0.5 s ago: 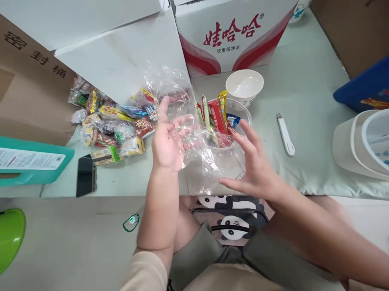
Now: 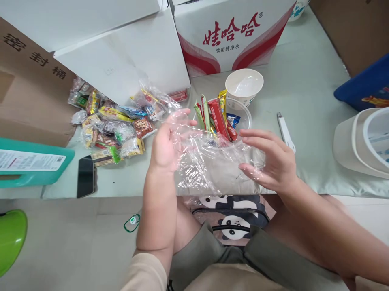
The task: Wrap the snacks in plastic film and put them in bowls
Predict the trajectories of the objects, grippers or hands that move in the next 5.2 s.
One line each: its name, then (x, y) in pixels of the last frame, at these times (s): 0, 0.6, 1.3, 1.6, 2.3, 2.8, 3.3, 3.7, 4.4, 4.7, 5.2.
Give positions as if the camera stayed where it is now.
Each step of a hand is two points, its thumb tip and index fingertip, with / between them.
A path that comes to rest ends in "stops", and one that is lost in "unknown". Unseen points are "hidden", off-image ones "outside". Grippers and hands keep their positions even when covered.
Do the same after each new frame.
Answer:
clear plastic film: (201, 154) (213, 137) (238, 144) (241, 143) (228, 141) (225, 185) (238, 128) (229, 119) (230, 147) (233, 141) (232, 141)
left hand: (178, 116)/(189, 112) (181, 112)/(182, 124) (186, 125)/(184, 128) (184, 129)/(183, 133) (195, 138)/(191, 117) (201, 176)/(213, 141) (215, 140)/(220, 125) (230, 137)/(224, 135) (212, 144)/(229, 145) (235, 149)/(230, 122) (227, 138)/(226, 135)
right hand: (237, 163)/(236, 148) (258, 132)/(264, 118) (277, 119)/(276, 119) (293, 117)/(290, 115) (266, 136)/(278, 111) (239, 167)/(236, 149) (247, 138)/(251, 145) (245, 141)/(244, 139) (261, 128)/(265, 123) (247, 144)/(253, 143) (244, 144)/(243, 139)

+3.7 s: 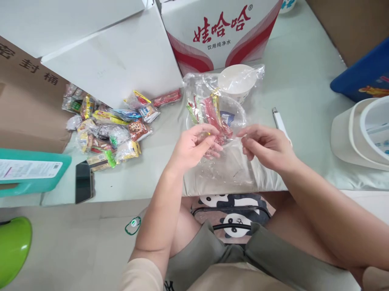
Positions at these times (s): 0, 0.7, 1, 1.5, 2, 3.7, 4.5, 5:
clear plastic film: (224, 117) (226, 146) (228, 140) (227, 140) (226, 141) (236, 84) stops
bunch of red snack sticks: (167, 98) (167, 98) (167, 98) (167, 98) (167, 98) (167, 98) (157, 81) (206, 143)
clear plastic film: (167, 98) (167, 98) (167, 98) (167, 98) (167, 98) (167, 98) (156, 82) (207, 143)
left hand: (222, 137)/(217, 135) (204, 145)/(221, 145) (226, 149)/(220, 121) (219, 137)/(219, 134) (215, 142)/(215, 136) (129, 128)/(131, 129) (133, 125)/(139, 126) (202, 144)/(202, 140)
right hand: (238, 140)/(238, 137) (254, 125)/(259, 121) (239, 143)/(246, 142) (238, 142)/(237, 138) (241, 136)/(248, 138) unknown

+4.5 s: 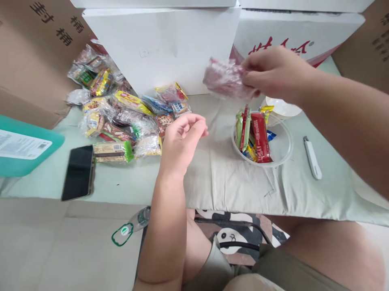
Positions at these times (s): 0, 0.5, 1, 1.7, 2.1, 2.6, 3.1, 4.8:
bunch of red snack sticks: (226, 80) (293, 159) (279, 141) (243, 125) (231, 126) (265, 146) (237, 151) (241, 159)
clear plastic film: (225, 80) (294, 159) (280, 143) (243, 125) (231, 124) (255, 129) (232, 142) (245, 119)
white utility knife: (312, 158) (312, 158) (348, 163) (267, 195) (322, 169) (344, 178) stops
left hand: (209, 121)/(206, 123) (294, 159)/(282, 154) (302, 142)/(278, 127) (227, 115)/(240, 102) (231, 124)/(207, 87) (244, 107)/(260, 115) (219, 112)/(233, 115) unknown
right hand: (244, 84)/(236, 87) (314, 169)/(314, 166) (336, 167)/(332, 169) (268, 203)/(265, 217) (326, 174)/(326, 176) (281, 174)/(278, 180) (294, 199)/(288, 199) (236, 163)/(249, 152)

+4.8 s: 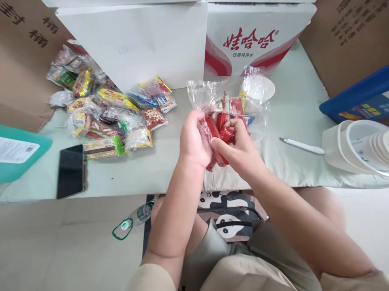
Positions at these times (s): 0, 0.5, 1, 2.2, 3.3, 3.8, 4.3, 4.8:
bunch of red snack sticks: (218, 137) (227, 153) (285, 92) (250, 109) stops
clear plastic film: (216, 101) (205, 103) (174, 126) (193, 126) (264, 138) (274, 139) (274, 137) (259, 150)
right hand: (212, 140)/(224, 131) (229, 141)/(230, 137) (273, 93)/(285, 82) (246, 138)/(235, 113) (303, 117)/(293, 122) (329, 125)/(314, 130) (323, 121)/(307, 121) (290, 140)/(303, 130)

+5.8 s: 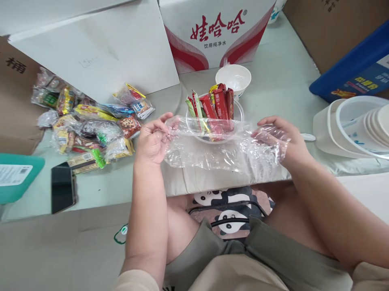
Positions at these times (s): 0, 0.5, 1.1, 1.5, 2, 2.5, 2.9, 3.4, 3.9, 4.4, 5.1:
clear plastic film: (225, 147) (226, 144) (208, 164) (234, 138) (253, 115) (257, 168) (249, 165) (236, 149) (232, 142) (244, 148) (237, 151)
left hand: (173, 127)/(163, 132) (167, 123)/(172, 122) (189, 161)/(203, 129) (179, 120)/(183, 117) (235, 146)/(224, 148) (236, 156)/(234, 140) (226, 144)/(226, 137) (207, 130)/(214, 127) (218, 135)/(208, 111) (240, 166)/(245, 137) (229, 160)/(231, 150)
right hand: (255, 134)/(262, 126) (269, 126)/(271, 125) (230, 156)/(227, 133) (230, 143)/(238, 149) (256, 134)/(253, 138) (266, 159)/(257, 150) (248, 141)/(254, 141) (264, 129)/(246, 126) (242, 145)/(244, 131) (248, 160)/(247, 111) (247, 142)/(249, 131)

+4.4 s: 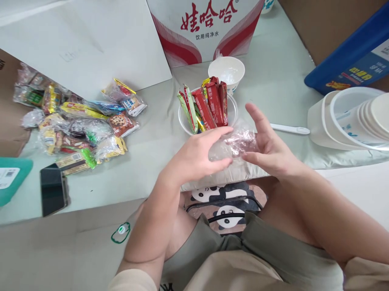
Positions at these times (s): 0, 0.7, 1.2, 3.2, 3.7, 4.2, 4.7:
clear plastic film: (236, 144) (229, 147) (247, 132) hidden hidden hidden hidden
film-wrapped pink and yellow snack bundle: (119, 90) (119, 90) (119, 90) (119, 90) (114, 94) (148, 111) (200, 153)
left hand: (233, 163)/(237, 133) (221, 157)/(224, 146) (237, 156)/(231, 140) (142, 124)/(144, 117) (119, 127)/(118, 124) (107, 127)/(112, 102) (192, 159)/(198, 152)
right hand: (239, 156)/(239, 105) (240, 137)/(242, 126) (243, 136)/(236, 135) (204, 55)/(210, 65) (107, 103)/(116, 95) (122, 140)/(138, 131) (200, 162)/(199, 147)

